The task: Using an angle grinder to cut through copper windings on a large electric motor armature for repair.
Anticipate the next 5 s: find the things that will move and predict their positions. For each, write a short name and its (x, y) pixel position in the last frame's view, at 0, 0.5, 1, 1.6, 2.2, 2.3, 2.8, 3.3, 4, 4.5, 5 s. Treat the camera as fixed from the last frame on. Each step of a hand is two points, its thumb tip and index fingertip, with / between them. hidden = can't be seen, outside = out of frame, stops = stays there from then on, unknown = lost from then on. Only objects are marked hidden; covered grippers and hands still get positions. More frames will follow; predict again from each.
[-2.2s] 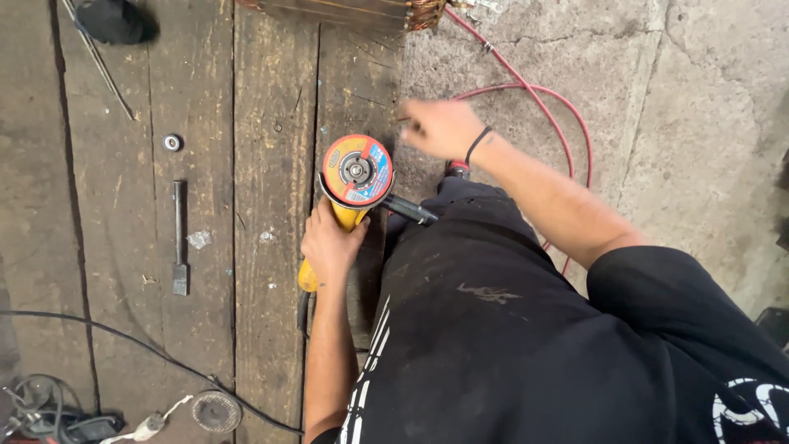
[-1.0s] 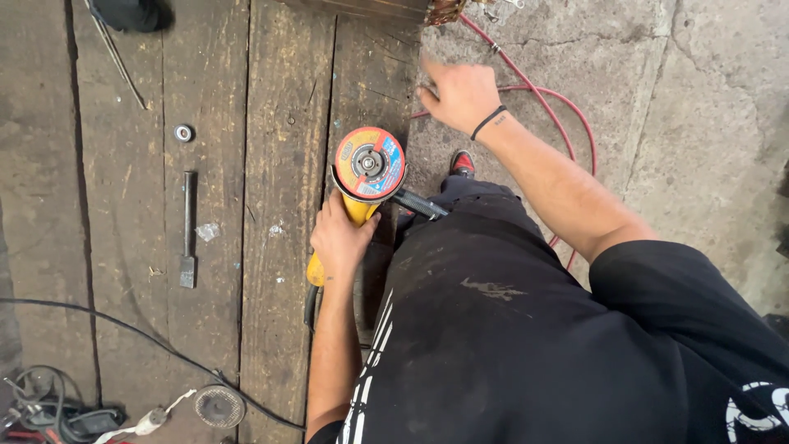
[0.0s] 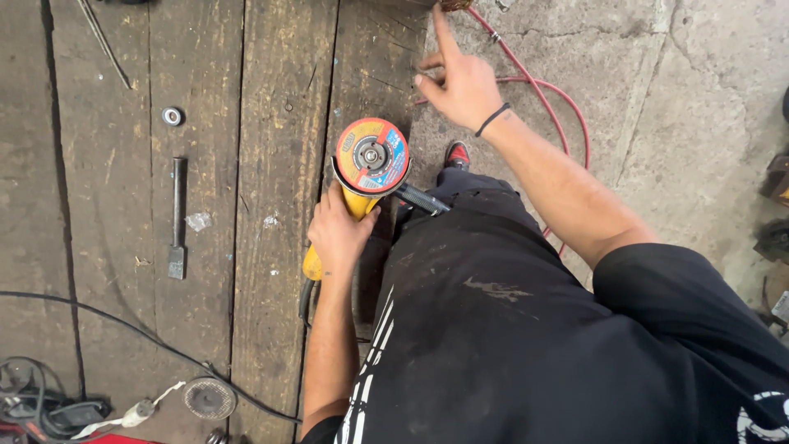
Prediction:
yellow angle grinder: (359, 197) (356, 197) (350, 195) (347, 196) (350, 201) (350, 205) (323, 214) (340, 189) stops
left hand: (377, 211)/(336, 184) (376, 213)/(337, 183) (374, 211)/(333, 184) (376, 208)/(336, 183) (377, 212)/(338, 181) (379, 206)/(335, 183) (363, 190)/(320, 202) (357, 182)/(303, 163) outside/(534, 9) (503, 2)/(522, 18) outside/(518, 8)
right hand: (415, 77)/(437, 8) (419, 179)/(416, 151) (432, 197)/(421, 187) (429, 194)/(418, 187) (473, 129)/(484, 117) (520, 80)/(514, 73) outside outside outside outside outside

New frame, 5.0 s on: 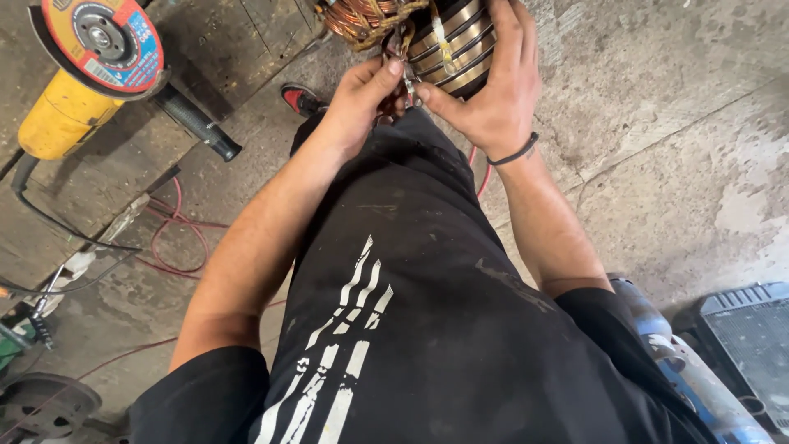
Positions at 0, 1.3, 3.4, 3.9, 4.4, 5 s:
left hand: (398, 65)/(398, 90) (386, 68)/(407, 119) (407, 55)/(383, 95) (404, 60)/(374, 91) (402, 65)/(402, 98) (390, 70)/(396, 88)

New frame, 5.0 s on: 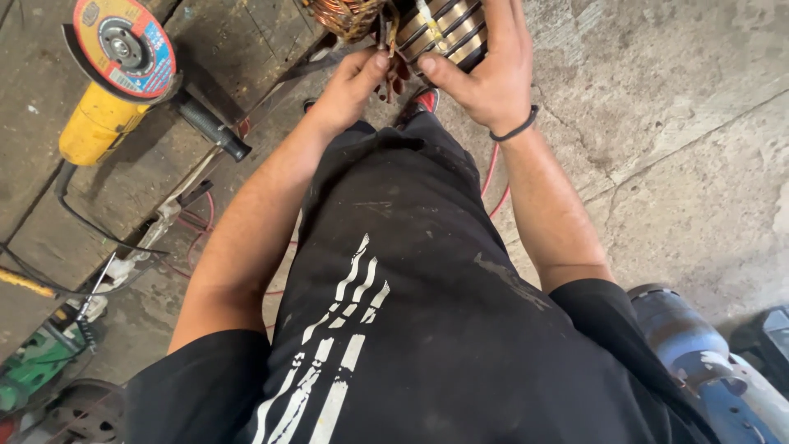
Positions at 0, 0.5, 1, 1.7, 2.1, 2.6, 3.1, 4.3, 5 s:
yellow angle grinder: (116, 96) (116, 96) (136, 87) (132, 162) (176, 203) (219, 214) (194, 143) (232, 114) (239, 115)
left hand: (386, 58)/(397, 79) (288, 98)/(283, 98) (165, 117)/(104, 64) (186, 176)/(192, 145) (204, 204)/(225, 180) (239, 236)/(255, 178) (218, 176)/(245, 163) (261, 150)/(274, 119) (270, 163)/(278, 119)
right hand: (424, 62)/outside (432, 70)/outside (255, 156)/(252, 140) (39, 224)/(40, 184) (112, 285)/(108, 226) (185, 324)/(154, 253) (132, 239)/(131, 164) (167, 200)/(175, 133) (175, 201)/(175, 131)

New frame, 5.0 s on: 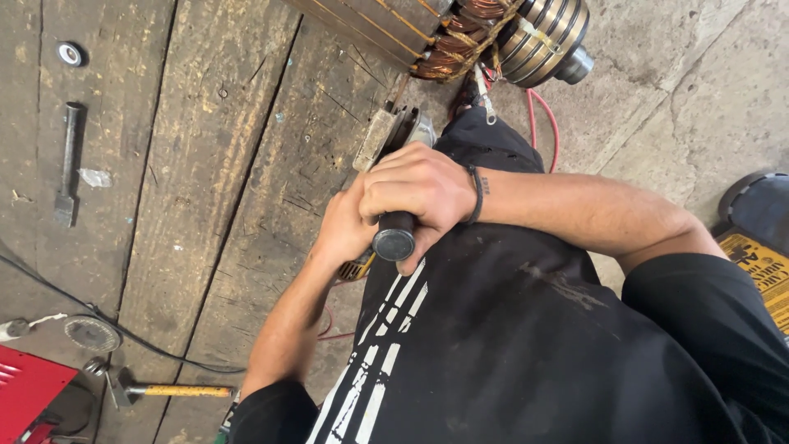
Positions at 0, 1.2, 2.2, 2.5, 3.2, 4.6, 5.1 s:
right hand: (408, 275)/(368, 221) (411, 271)/(372, 218) (414, 269)/(374, 217) (413, 269)/(375, 218) (416, 266)/(377, 217) stops

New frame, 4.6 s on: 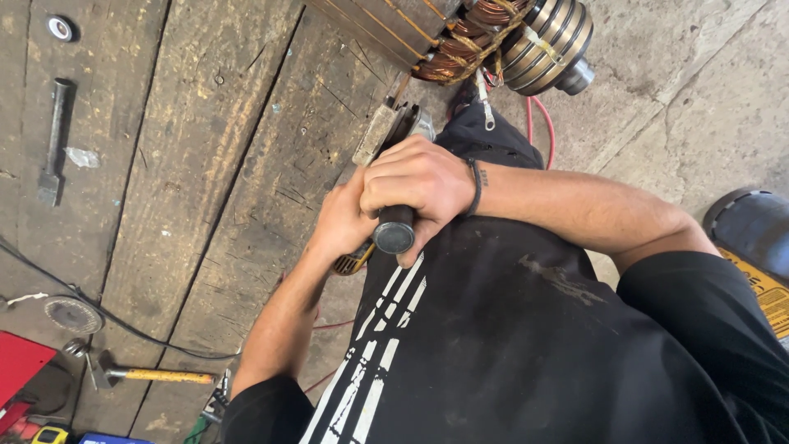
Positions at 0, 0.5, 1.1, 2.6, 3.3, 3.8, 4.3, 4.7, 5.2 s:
right hand: (409, 270)/(372, 216) (408, 267)/(373, 215) (411, 266)/(374, 214) (420, 264)/(380, 212) (419, 261)/(381, 212) (418, 262)/(380, 210) (422, 258)/(383, 208) (430, 264)/(388, 215) (435, 264)/(391, 214)

